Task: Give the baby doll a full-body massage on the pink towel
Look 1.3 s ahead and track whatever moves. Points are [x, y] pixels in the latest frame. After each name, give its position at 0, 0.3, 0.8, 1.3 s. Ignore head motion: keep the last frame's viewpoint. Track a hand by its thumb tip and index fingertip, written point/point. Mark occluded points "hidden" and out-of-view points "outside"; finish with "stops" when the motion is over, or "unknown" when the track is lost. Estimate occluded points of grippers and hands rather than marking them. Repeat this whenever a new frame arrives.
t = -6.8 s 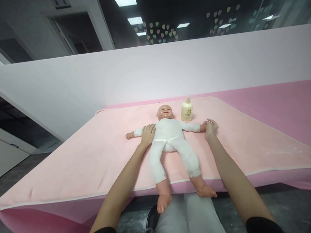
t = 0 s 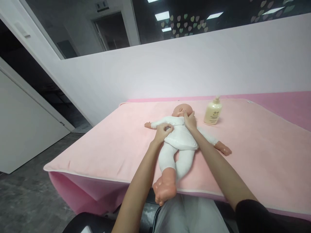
baby doll with white cloth body: [181, 137] [180, 135] [180, 132] [187, 130]
right hand: [185, 111]/[192, 111] [188, 125]/[187, 122] unknown

